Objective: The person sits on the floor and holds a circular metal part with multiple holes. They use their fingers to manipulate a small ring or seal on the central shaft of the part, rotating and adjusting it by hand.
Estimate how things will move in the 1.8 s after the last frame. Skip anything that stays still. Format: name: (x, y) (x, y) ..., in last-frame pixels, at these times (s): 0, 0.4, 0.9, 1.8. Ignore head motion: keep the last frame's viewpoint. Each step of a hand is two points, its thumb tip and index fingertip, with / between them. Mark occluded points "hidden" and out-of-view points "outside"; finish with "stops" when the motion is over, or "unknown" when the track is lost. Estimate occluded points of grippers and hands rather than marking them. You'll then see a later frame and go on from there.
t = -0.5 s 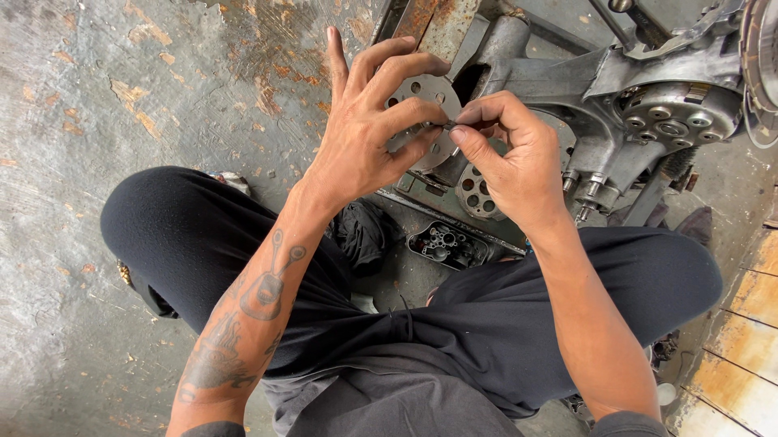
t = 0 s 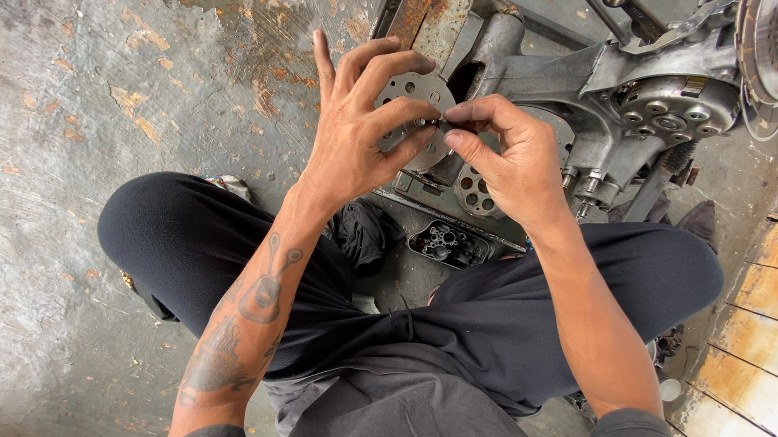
left hand: (441, 124)/(435, 117) (439, 128)/(432, 128) (430, 124)/(422, 127) (433, 127)/(426, 132)

